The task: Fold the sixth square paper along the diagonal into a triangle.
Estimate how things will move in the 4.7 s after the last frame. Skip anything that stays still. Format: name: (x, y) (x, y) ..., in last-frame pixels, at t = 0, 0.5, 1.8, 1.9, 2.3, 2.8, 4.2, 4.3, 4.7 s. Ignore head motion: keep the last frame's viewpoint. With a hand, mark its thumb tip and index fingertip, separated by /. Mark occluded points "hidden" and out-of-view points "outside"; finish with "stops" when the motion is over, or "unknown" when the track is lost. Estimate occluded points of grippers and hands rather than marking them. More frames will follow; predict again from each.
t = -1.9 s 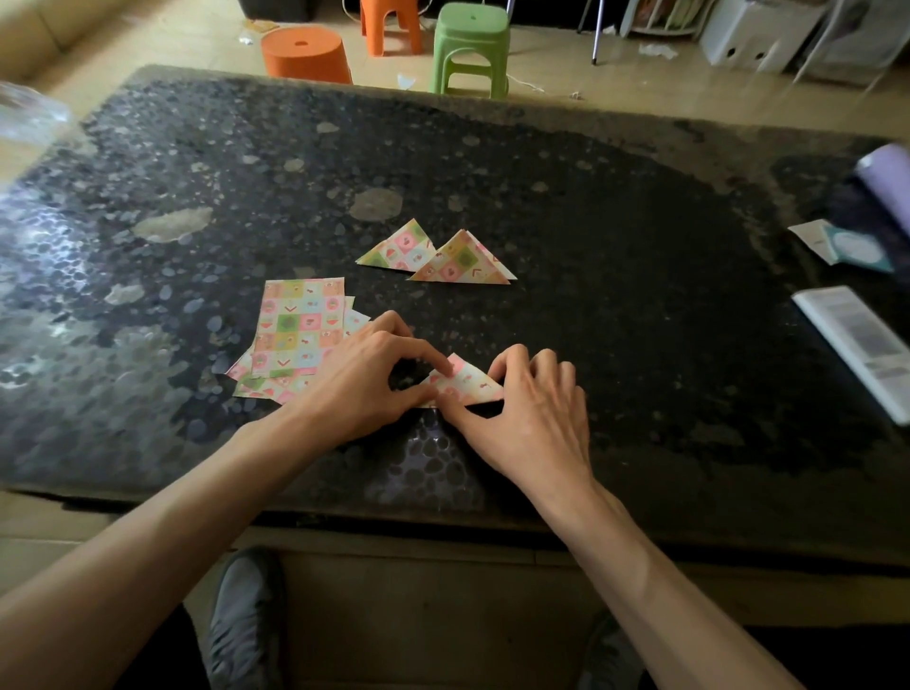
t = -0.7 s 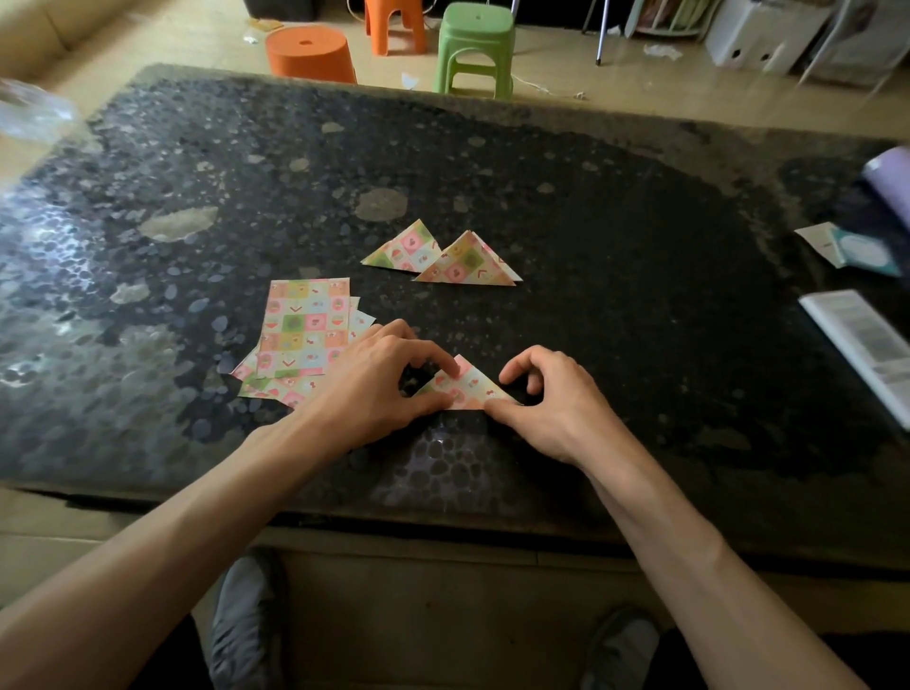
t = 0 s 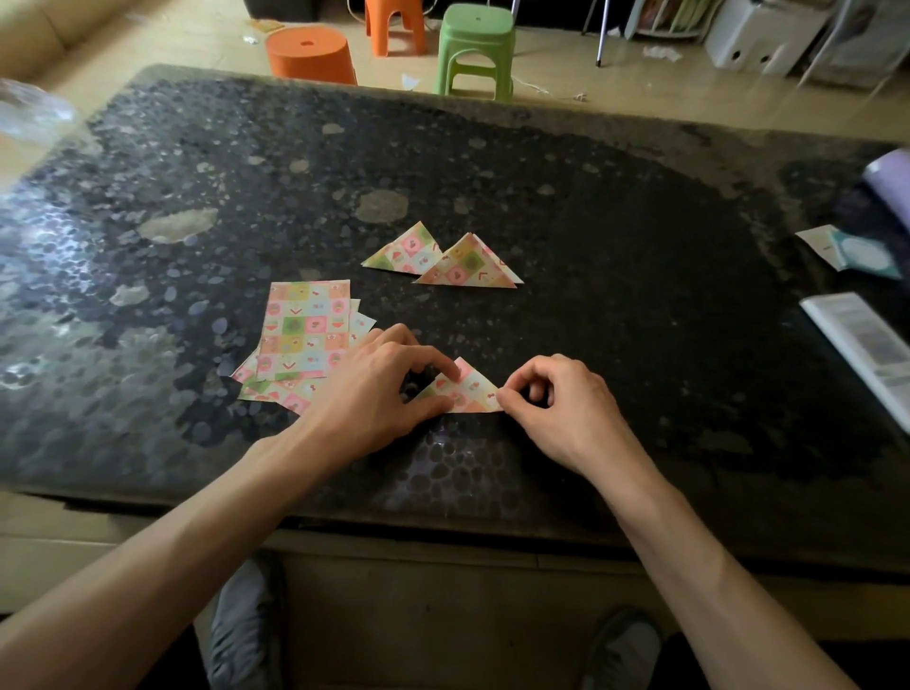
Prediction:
left hand: (456, 396)/(461, 365) (455, 396)/(471, 379) (478, 397)/(473, 376) (478, 396)/(473, 375) (479, 397)/(474, 376) (478, 396)/(473, 376) (446, 411)/(455, 370) (457, 429)/(467, 377) (455, 420)/(452, 402)
right hand: (495, 391)/(505, 392) (493, 391)/(506, 391) (484, 402)/(503, 389) (485, 402)/(502, 389) (495, 403)/(500, 390) (522, 407)/(512, 389) (487, 399)/(503, 388) (488, 398)/(502, 391) (473, 402)/(493, 384)

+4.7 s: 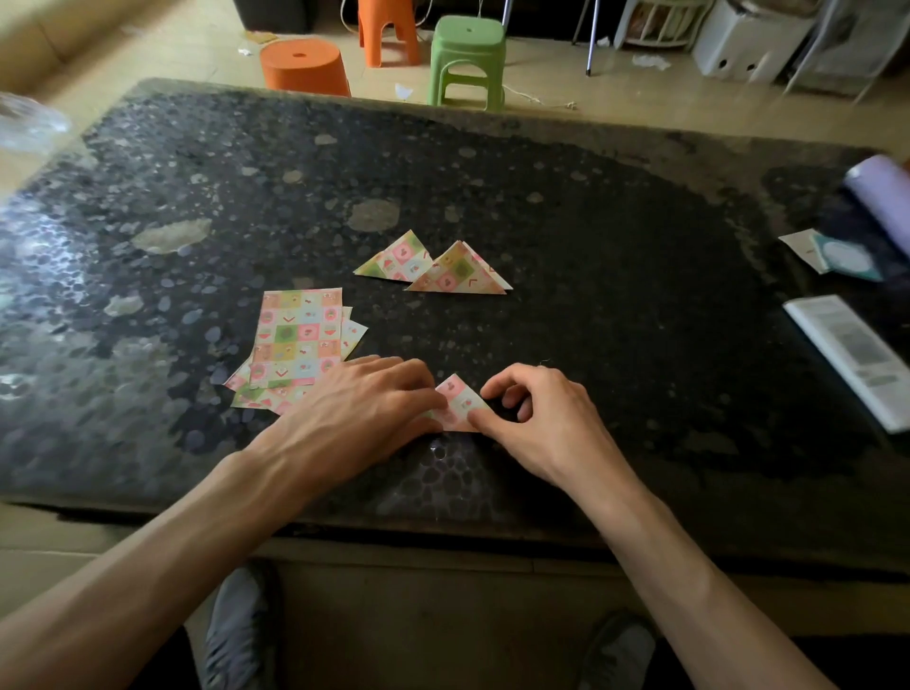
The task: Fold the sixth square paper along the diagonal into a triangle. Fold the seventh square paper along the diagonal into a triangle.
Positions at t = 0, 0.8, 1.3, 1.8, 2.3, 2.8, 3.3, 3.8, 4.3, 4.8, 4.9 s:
patterned paper folded into a triangle: (456, 407) (457, 371) (456, 349) (414, 323) (405, 263) stops
patterned paper sheet with white back: (297, 336) (297, 336) (297, 336) (297, 336) (297, 336) (297, 336) (309, 342) (380, 323) (487, 333) (488, 404) (488, 403)
left hand: (446, 425)/(443, 407) (440, 366)/(446, 360) (430, 357)/(436, 361) (399, 313)/(396, 320) (349, 309)/(348, 295) (287, 319)/(282, 294) (302, 350)/(269, 325) (347, 319)/(350, 312) (428, 381)/(429, 321) (441, 436)/(443, 427) (442, 434)/(442, 427)
right hand: (463, 406)/(483, 388) (473, 338)/(471, 334) (461, 364)/(458, 365) (437, 358)/(437, 350) (438, 267)/(437, 266) (433, 270)/(439, 272) (305, 358)/(349, 306) (389, 320)/(408, 288) (519, 367)/(513, 352) (503, 449)/(498, 443) (491, 446)/(489, 434)

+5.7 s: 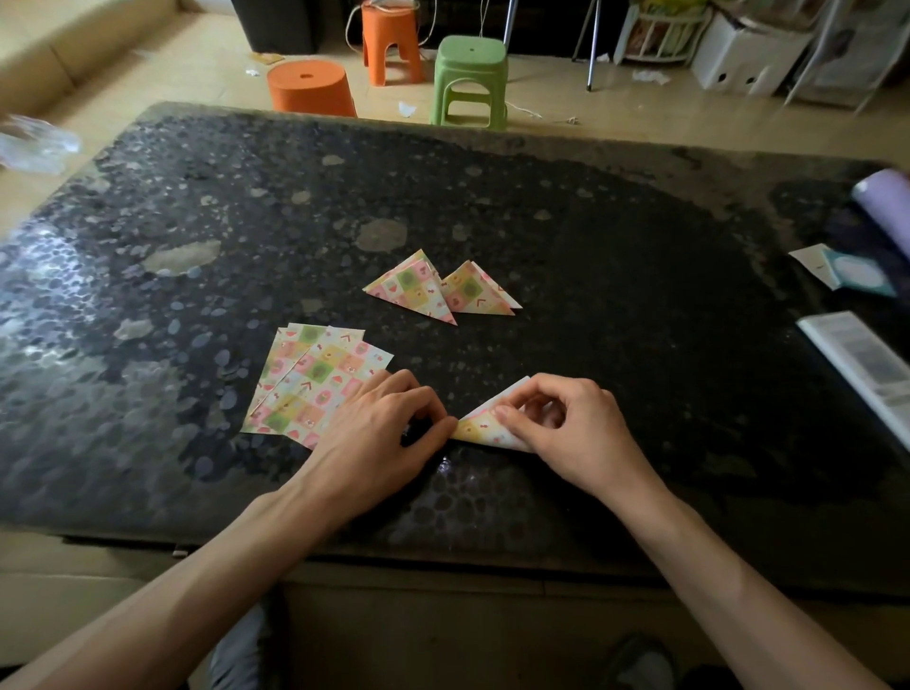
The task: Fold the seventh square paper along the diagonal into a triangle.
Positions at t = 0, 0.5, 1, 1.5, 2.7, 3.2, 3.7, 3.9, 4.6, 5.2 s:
left hand: (455, 421)/(444, 423) (458, 424)/(442, 426) (459, 423)/(442, 423) (460, 423)/(443, 423) (449, 433)/(441, 416) (451, 432)/(462, 420) stops
right hand: (499, 410)/(506, 408) (496, 406)/(508, 401) (497, 403)/(514, 394) (496, 404)/(501, 398) (483, 405)/(503, 399) (484, 404)/(506, 399) (485, 405)/(516, 391) (485, 403)/(516, 391) (446, 439)/(505, 391) (466, 438)/(510, 384)

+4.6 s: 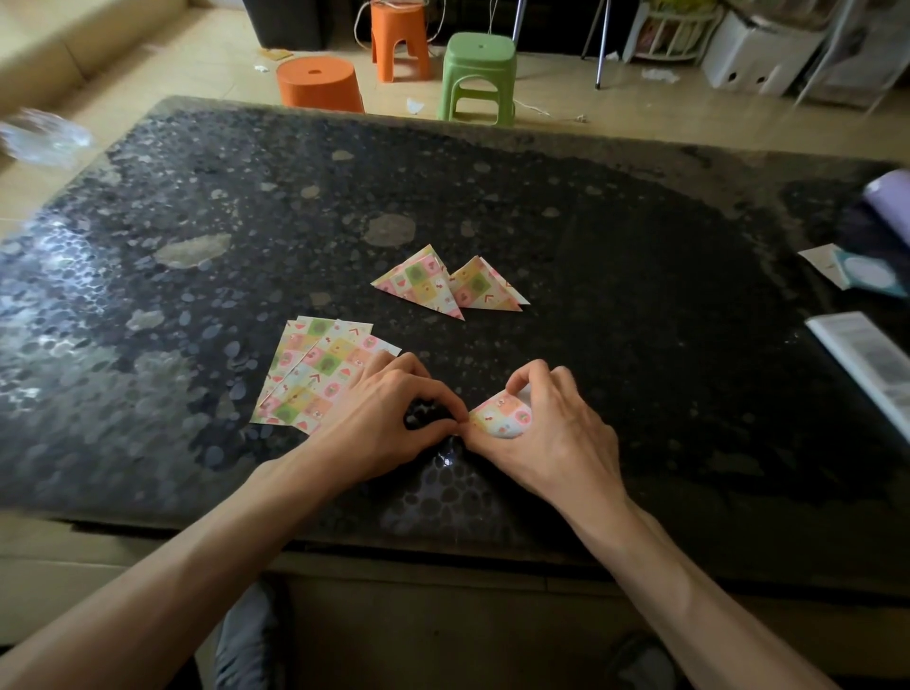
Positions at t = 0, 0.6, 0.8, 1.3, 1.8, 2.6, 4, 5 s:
left hand: (462, 426)/(468, 414) (459, 424)/(467, 413) (459, 425)/(471, 413) (461, 423)/(483, 411) (455, 418)/(501, 403) (465, 420)/(498, 404) (459, 420)/(495, 391) (459, 423)/(492, 393)
right hand: (453, 433)/(512, 386) (472, 432)/(516, 379) (470, 433)/(516, 380) (482, 435)/(516, 382) (495, 422)/(527, 394) (459, 428)/(526, 394) (503, 396)/(533, 403) (465, 429)/(532, 401)

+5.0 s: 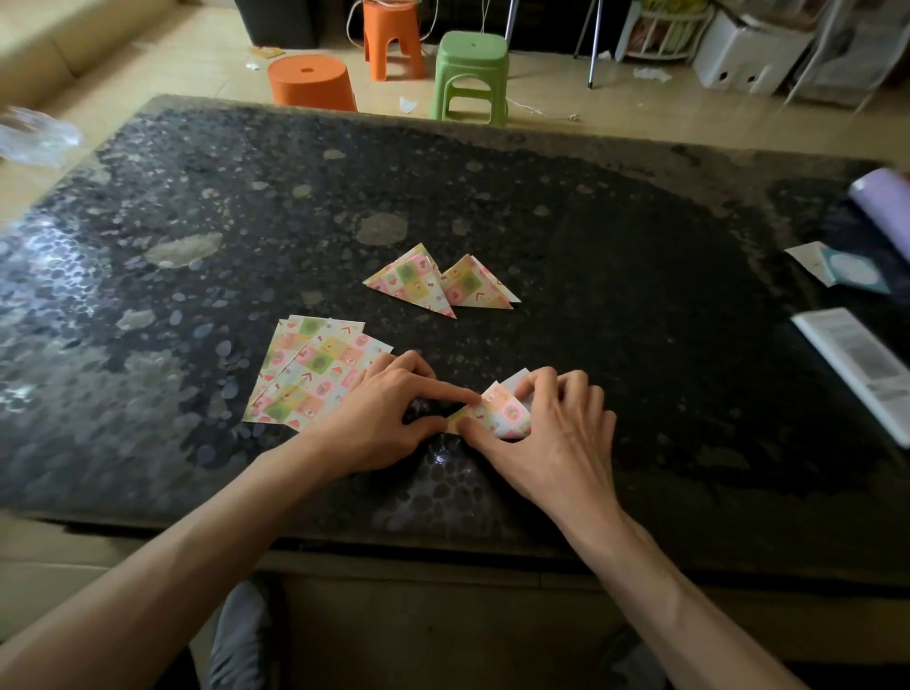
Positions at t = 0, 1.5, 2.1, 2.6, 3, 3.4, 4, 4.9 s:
left hand: (450, 420)/(482, 391) (474, 411)/(491, 384) (473, 413)/(490, 385) (472, 413)/(489, 385) (470, 419)/(489, 392) (465, 416)/(475, 403) (478, 425)/(489, 402) (462, 411)/(469, 407)
right hand: (456, 426)/(522, 398) (495, 431)/(526, 391) (513, 435)/(539, 395) (539, 447)/(546, 399) (552, 448)/(549, 397) (525, 433)/(546, 374) (503, 432)/(516, 414) (518, 476)/(503, 418)

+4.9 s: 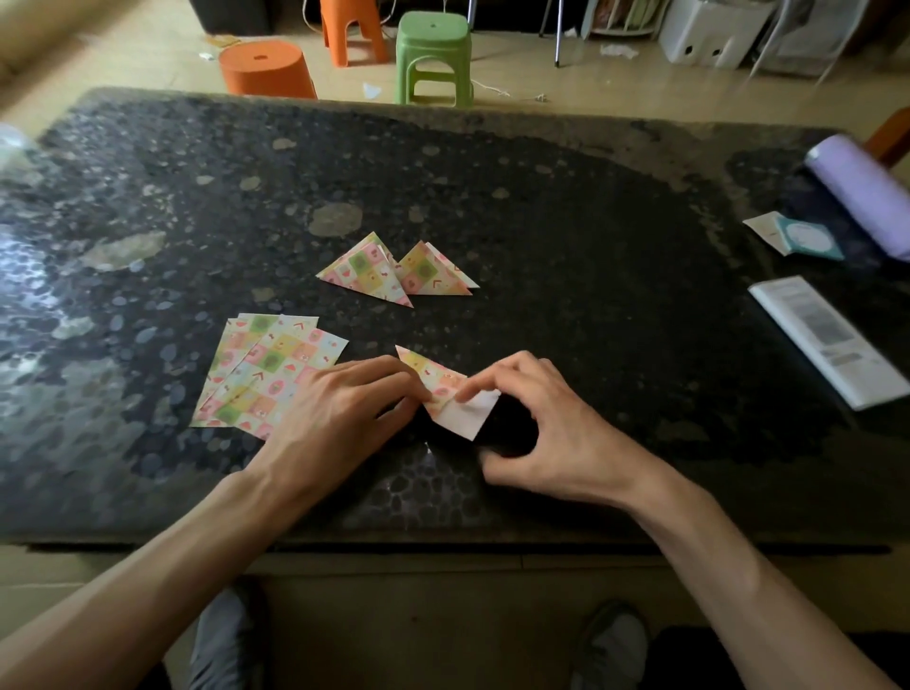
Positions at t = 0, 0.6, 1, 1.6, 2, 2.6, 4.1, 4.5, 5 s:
left hand: (418, 400)/(426, 396) (424, 423)/(433, 412) (429, 417)/(431, 414) (436, 432)/(433, 415) (432, 429)/(435, 416) (439, 436)/(434, 417) stops
right hand: (476, 463)/(458, 405) (448, 444)/(444, 439) (443, 424)/(452, 424) (442, 433)/(456, 428) (447, 427)/(460, 430) (445, 422)/(462, 419) (449, 422)/(461, 416) (447, 423)/(460, 416) (432, 434)/(460, 415)

